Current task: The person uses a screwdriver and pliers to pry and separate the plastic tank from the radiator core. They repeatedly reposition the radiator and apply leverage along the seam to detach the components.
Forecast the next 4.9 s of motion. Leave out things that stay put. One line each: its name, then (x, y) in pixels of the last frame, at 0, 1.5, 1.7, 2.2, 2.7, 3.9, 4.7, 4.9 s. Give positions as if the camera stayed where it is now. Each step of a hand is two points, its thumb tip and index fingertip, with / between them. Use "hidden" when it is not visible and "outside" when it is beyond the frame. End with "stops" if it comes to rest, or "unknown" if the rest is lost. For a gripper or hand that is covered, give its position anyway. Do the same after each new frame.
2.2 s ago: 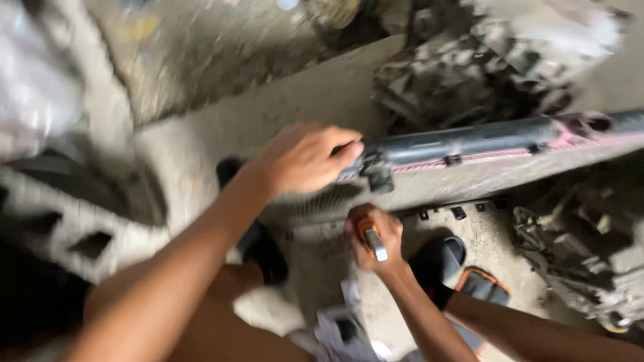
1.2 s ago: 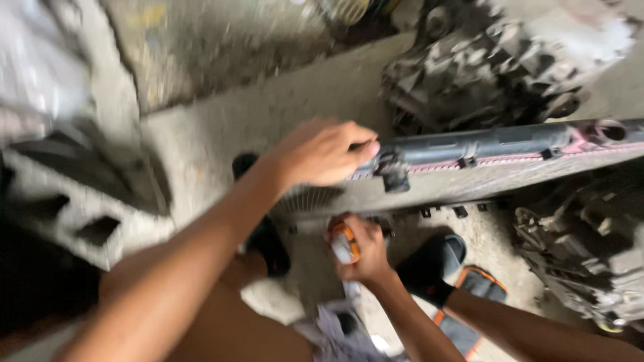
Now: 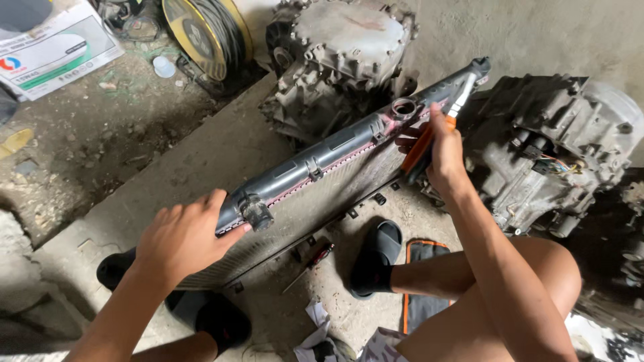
car radiator with black plastic tank: (317, 186) (345, 187) (346, 190) (344, 192) (344, 191) (340, 191) (347, 182) (350, 180)
orange and black pliers: (439, 127) (423, 155) (380, 159) (352, 164) (356, 148) (353, 158) (420, 265) (396, 272)
left hand: (244, 228)/(216, 202) (326, 228)/(294, 193) (324, 232)/(300, 198) (319, 229)/(300, 200) (320, 232)/(300, 199) (321, 233)/(301, 191) (327, 217)/(297, 191) (320, 208)/(294, 189)
right hand: (431, 108)/(419, 119) (419, 191)/(426, 156) (387, 211)/(394, 153) (371, 214)/(369, 155) (371, 203)/(375, 141) (373, 206)/(377, 152) (410, 306)/(399, 273) (394, 317)/(382, 284)

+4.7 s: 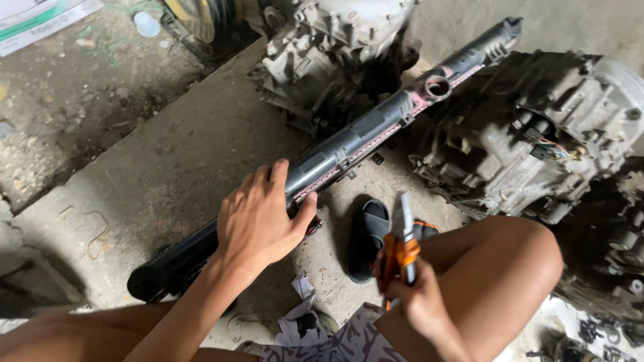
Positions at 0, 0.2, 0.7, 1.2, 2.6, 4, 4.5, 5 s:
car radiator with black plastic tank: (337, 159) (340, 157) (363, 152) (363, 152) (363, 152) (356, 155) (363, 152) (350, 147)
orange and black pliers: (404, 249) (379, 255) (340, 288) (281, 288) (235, 308) (248, 316) (258, 314) (255, 305)
left hand: (307, 195)/(277, 166) (300, 186)/(275, 163) (289, 295)/(270, 275) (266, 279)/(264, 264) (212, 294)/(213, 276) (253, 323)/(261, 314) (265, 325)/(255, 305) (258, 317)/(246, 297)
right hand: (389, 289)/(382, 256) (373, 299)/(363, 265) (337, 315)/(328, 283) (290, 324)/(282, 277) (243, 347)/(232, 305) outside/(249, 330) outside/(268, 334) (274, 361)/(264, 323)

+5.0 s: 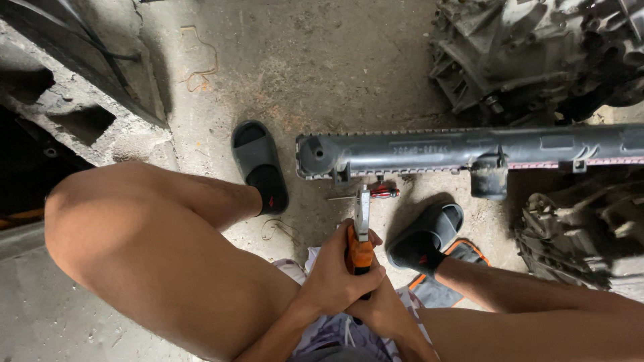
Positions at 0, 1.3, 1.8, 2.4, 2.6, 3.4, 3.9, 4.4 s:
car radiator with black plastic tank: (513, 151) (518, 143) (515, 142) (525, 136) (535, 135) (536, 140) (523, 154) (519, 161)
orange and black pliers: (361, 248) (362, 229) (361, 230) (367, 229) (370, 228) (376, 231) (374, 237) (374, 239)
left hand: (386, 273)/(373, 242) (382, 242)/(374, 219) (381, 239)/(374, 219) (387, 242)/(379, 219) (390, 241)/(390, 239) (398, 253)/(388, 236) (397, 255)/(388, 233) (394, 253)/(384, 223)
right hand: (342, 303)/(344, 261) (342, 282)/(347, 241) (345, 282)/(345, 245) (354, 288)/(351, 253) (360, 293)/(355, 247) (361, 288)/(359, 263) (359, 295)/(355, 270) (358, 291)/(357, 250)

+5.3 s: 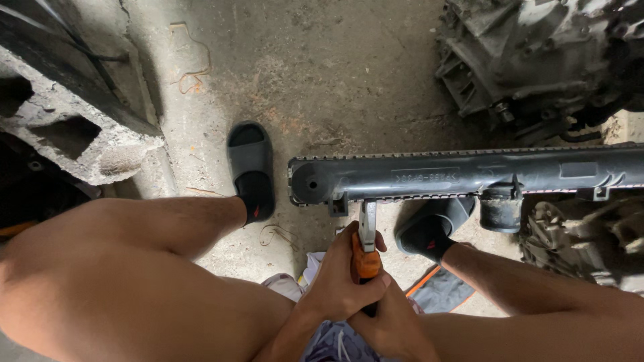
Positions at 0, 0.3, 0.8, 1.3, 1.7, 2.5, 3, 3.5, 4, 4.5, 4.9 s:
car radiator with black plastic tank: (523, 173) (526, 174) (530, 164) (538, 162) (537, 162) (535, 163) (533, 164) (538, 164) (550, 163) (542, 163) (544, 164)
orange and black pliers: (367, 260) (366, 261) (373, 264) (379, 257) (382, 255) (377, 251) (380, 251) (388, 259) (391, 250) stops
left hand: (385, 279)/(378, 249) (389, 279)/(380, 254) (395, 277)/(381, 278) (402, 280)/(390, 248) (403, 278)/(388, 246) (398, 269)/(385, 244) (400, 270)/(384, 241) (412, 274)/(394, 279) (412, 279)/(402, 254) (411, 272)/(400, 247) (410, 270)/(400, 244)
right hand: (345, 312)/(347, 279) (346, 312)/(345, 273) (361, 335)/(357, 291) (361, 315)/(355, 279) (367, 311)/(358, 282) (357, 305)/(355, 275) (362, 303)/(360, 287) (381, 327)/(371, 287) (374, 308)/(372, 279) (374, 303)/(369, 284) (371, 301)/(368, 282)

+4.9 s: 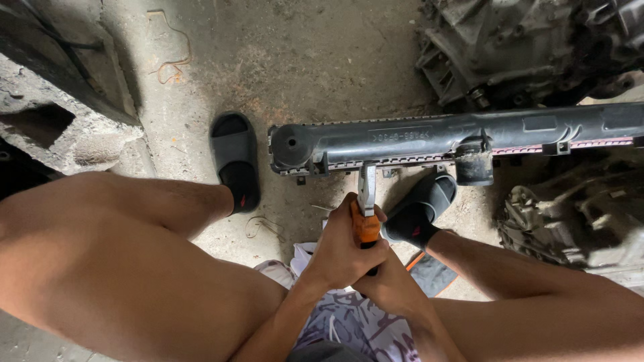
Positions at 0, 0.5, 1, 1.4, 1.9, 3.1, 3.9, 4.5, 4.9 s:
car radiator with black plastic tank: (508, 137) (506, 137) (515, 141) (527, 139) (520, 139) (528, 144) (524, 140) stops
orange and black pliers: (367, 225) (368, 226) (374, 231) (371, 222) (374, 216) (383, 225) (379, 214) (380, 213) (382, 219)
left hand: (386, 243)/(376, 219) (386, 244)/(378, 225) (396, 244)/(383, 249) (392, 245)/(380, 227) (394, 238)/(381, 214) (408, 241)/(398, 239) (398, 233)/(388, 210) (398, 234)/(385, 207) (403, 231)/(383, 220)
right hand: (351, 279)/(348, 261) (355, 279)/(350, 258) (368, 303)/(355, 259) (361, 278)/(359, 255) (362, 271)/(361, 261) (377, 296)/(367, 266) (363, 265)/(364, 257) (359, 264)/(361, 256) (363, 277)/(363, 247)

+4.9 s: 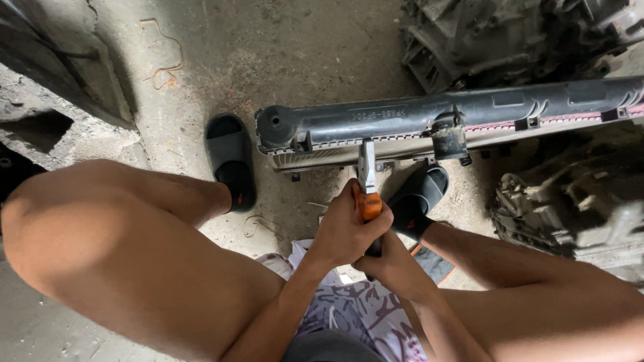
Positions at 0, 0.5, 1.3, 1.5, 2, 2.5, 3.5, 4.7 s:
car radiator with black plastic tank: (493, 122) (494, 120) (505, 121) (508, 120) (500, 124) (503, 125) (505, 126) (492, 121)
orange and black pliers: (369, 205) (375, 206) (382, 208) (378, 203) (361, 197) (366, 199) (364, 199) (381, 195)
left hand: (389, 214)/(370, 205) (392, 239)/(386, 204) (400, 234)/(391, 200) (399, 234)/(381, 199) (384, 223)/(369, 200) (391, 224)/(376, 197) (384, 223)/(367, 200) (411, 220)/(382, 194)
right hand: (354, 262)/(354, 235) (365, 271)/(356, 235) (375, 285)/(365, 256) (371, 271)/(368, 237) (353, 263)/(350, 239) (364, 267)/(357, 245) (357, 264)/(353, 242) (369, 248)/(370, 228)

